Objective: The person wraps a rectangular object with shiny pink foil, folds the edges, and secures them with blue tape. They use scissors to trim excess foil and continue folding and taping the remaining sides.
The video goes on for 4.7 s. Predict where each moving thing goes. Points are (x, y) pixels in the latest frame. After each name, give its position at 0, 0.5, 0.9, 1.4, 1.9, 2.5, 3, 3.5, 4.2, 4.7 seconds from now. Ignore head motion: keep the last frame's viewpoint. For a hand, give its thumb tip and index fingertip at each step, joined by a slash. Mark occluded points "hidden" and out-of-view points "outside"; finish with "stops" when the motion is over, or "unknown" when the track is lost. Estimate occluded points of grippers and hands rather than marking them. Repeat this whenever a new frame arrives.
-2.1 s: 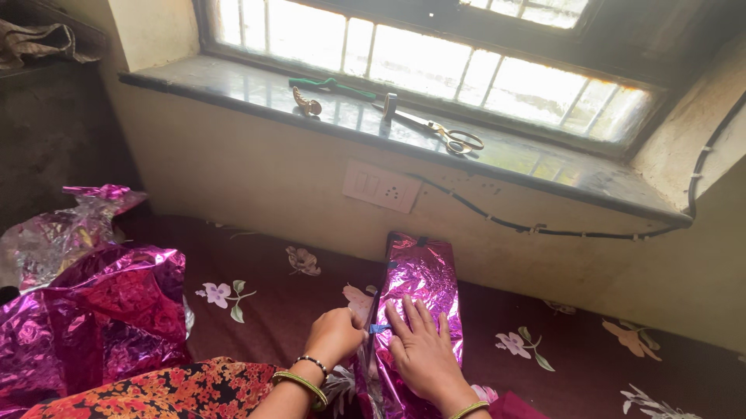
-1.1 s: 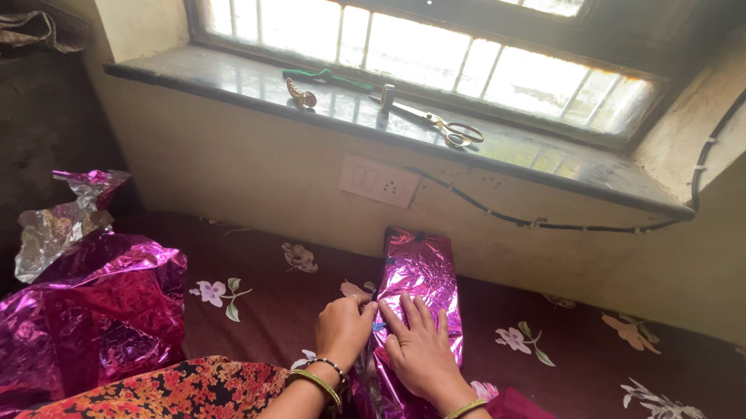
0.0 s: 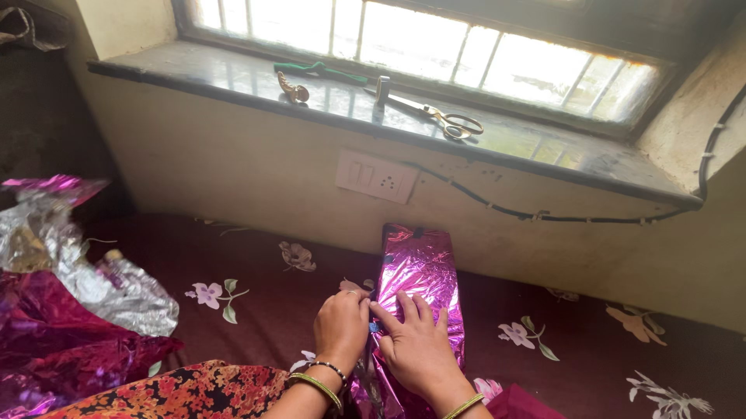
left hand: (366, 298)/(365, 298) (367, 299)/(368, 298) (368, 299)/(372, 297) (364, 309)/(375, 297) (361, 316)/(375, 298) (360, 320)/(375, 300) (361, 321)/(374, 305) (359, 324)/(374, 306) (364, 337)/(362, 337) (367, 339)/(364, 337)

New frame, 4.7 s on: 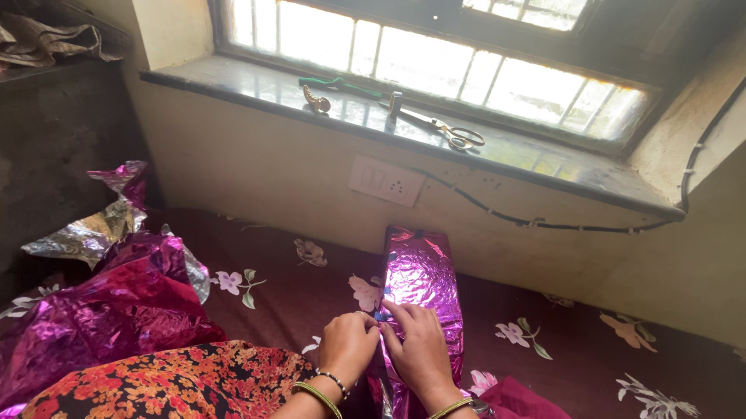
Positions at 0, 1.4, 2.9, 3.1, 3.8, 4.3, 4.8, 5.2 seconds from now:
box wrapped in shiny pink foil: (420, 317) (420, 321) (426, 282) (421, 267) (413, 266) (410, 250) (413, 254) (411, 260)
left hand: (376, 327)/(373, 326) (374, 333)/(377, 319) (340, 257)/(368, 251) (350, 251)/(383, 270) (389, 278)/(352, 235) (403, 262)/(355, 208) (392, 255)/(393, 245) (387, 242)/(374, 249)
right hand: (383, 326)/(386, 302) (388, 332)/(385, 311) (500, 291)/(464, 283) (497, 296)/(474, 279) (456, 292)/(457, 267) (432, 279)/(476, 239) (440, 268)/(465, 237) (460, 249)/(475, 243)

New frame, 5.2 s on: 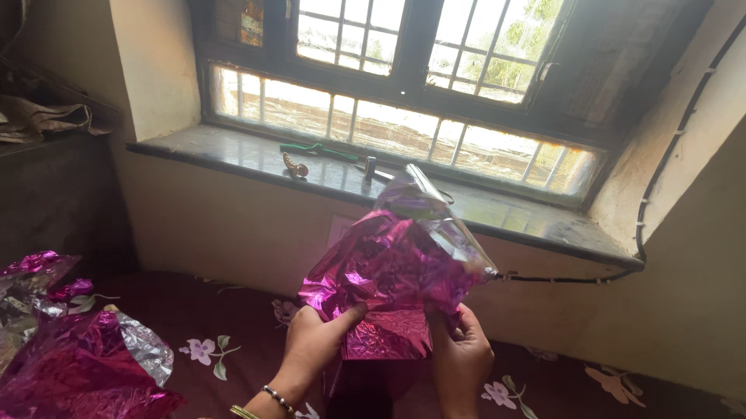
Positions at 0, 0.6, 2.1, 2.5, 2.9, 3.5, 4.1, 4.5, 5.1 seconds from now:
box wrapped in shiny pink foil: (387, 324) (382, 324) (376, 310) (373, 295) (378, 292) (379, 286) (388, 285) stops
left hand: (363, 308)/(351, 313) (359, 306)/(346, 319) (376, 331)/(373, 307) (374, 313)/(370, 308) (378, 274)/(381, 274) (386, 246)/(414, 182) (383, 190)/(384, 195) (391, 182)/(377, 187) (400, 172)/(399, 184)
right hand: (433, 312)/(449, 304) (375, 351)/(393, 318) (388, 330)/(395, 312) (407, 254)/(426, 215) (406, 247)/(454, 189) (429, 237)/(427, 224) (443, 219)/(437, 218) (436, 194)/(434, 188) (417, 187)/(416, 183)

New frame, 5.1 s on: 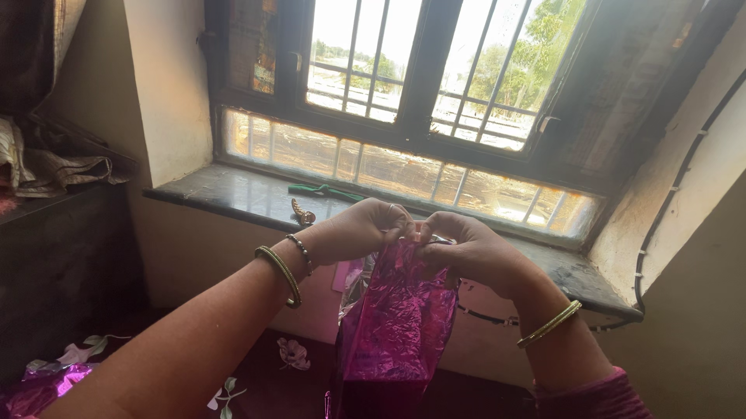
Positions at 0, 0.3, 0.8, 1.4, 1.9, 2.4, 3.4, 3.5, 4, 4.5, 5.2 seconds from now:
left hand: (406, 233)/(405, 245) (407, 230)/(404, 231) (408, 231)/(416, 218) (413, 249)/(406, 253) (419, 248)/(413, 240) (396, 327)/(379, 316) (386, 315)/(389, 317) (386, 313)/(388, 319) (376, 331)/(383, 332) (376, 326)/(384, 334) (381, 320)/(387, 328)
right hand: (423, 254)/(422, 247) (421, 244)/(422, 239) (422, 238)/(425, 237) (429, 241)/(431, 224) (431, 254)/(423, 250) (431, 253)/(428, 248) (396, 353)/(388, 340) (397, 352)/(390, 340) (399, 357)/(397, 344) (359, 383)/(375, 354) (359, 375)/(386, 349)

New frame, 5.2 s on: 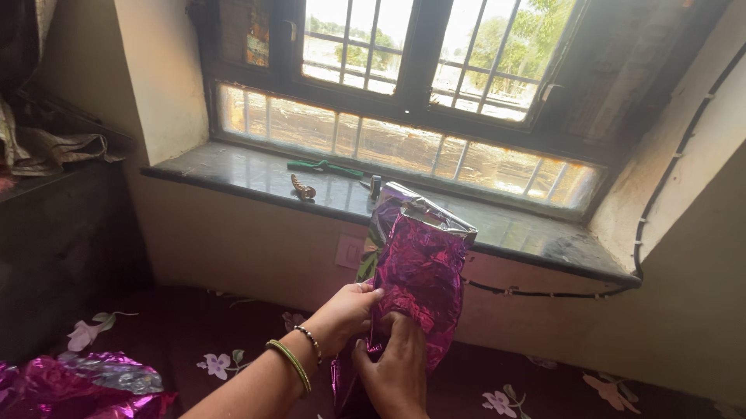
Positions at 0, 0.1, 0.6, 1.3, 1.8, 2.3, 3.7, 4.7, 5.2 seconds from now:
box wrapped in shiny pink foil: (406, 320) (407, 320) (403, 322) (399, 315) (400, 318) (399, 318) (368, 318) (374, 309) (367, 306)
left hand: (380, 291)/(387, 299) (387, 299)/(393, 297) (372, 315)/(365, 285) (374, 307)/(363, 282) (373, 300)/(363, 280) (373, 296)/(365, 279) (365, 310)/(346, 299) (374, 276)/(363, 261) (362, 274)/(353, 261)
right hand: (359, 343)/(386, 318) (359, 343)/(386, 317) (351, 346)/(382, 321) (379, 343)/(383, 324) (376, 352)/(372, 331) (369, 344)/(375, 320) (406, 346)/(400, 322) (356, 361)/(385, 322) (338, 348)/(374, 304)

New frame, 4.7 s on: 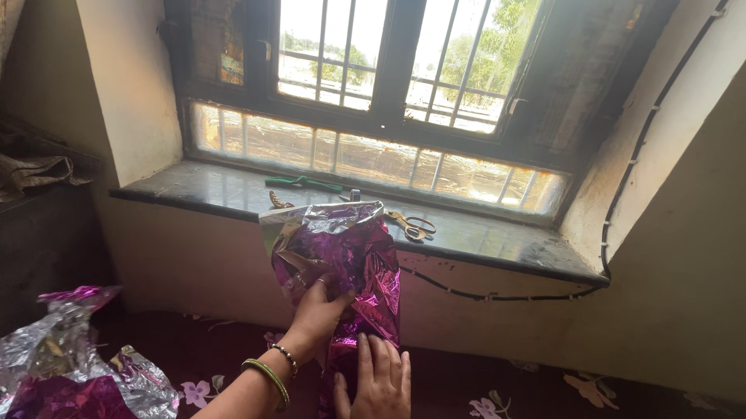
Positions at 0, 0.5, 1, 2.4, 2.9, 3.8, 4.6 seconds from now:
box wrapped in shiny pink foil: (356, 322) (349, 320) (348, 322) (345, 326) (346, 327) (346, 324) (339, 322)
left hand: (354, 290)/(343, 275) (342, 288)/(333, 276) (340, 290)/(335, 280) (347, 313)/(321, 288) (356, 306)/(331, 303) (350, 304)/(338, 294) (362, 323)/(336, 305)
right hand: (339, 377)/(367, 335) (319, 365)/(355, 318) (323, 384)/(353, 326) (342, 366)/(347, 333) (379, 354)/(363, 326) (371, 366)/(372, 324) (368, 374)/(373, 328)

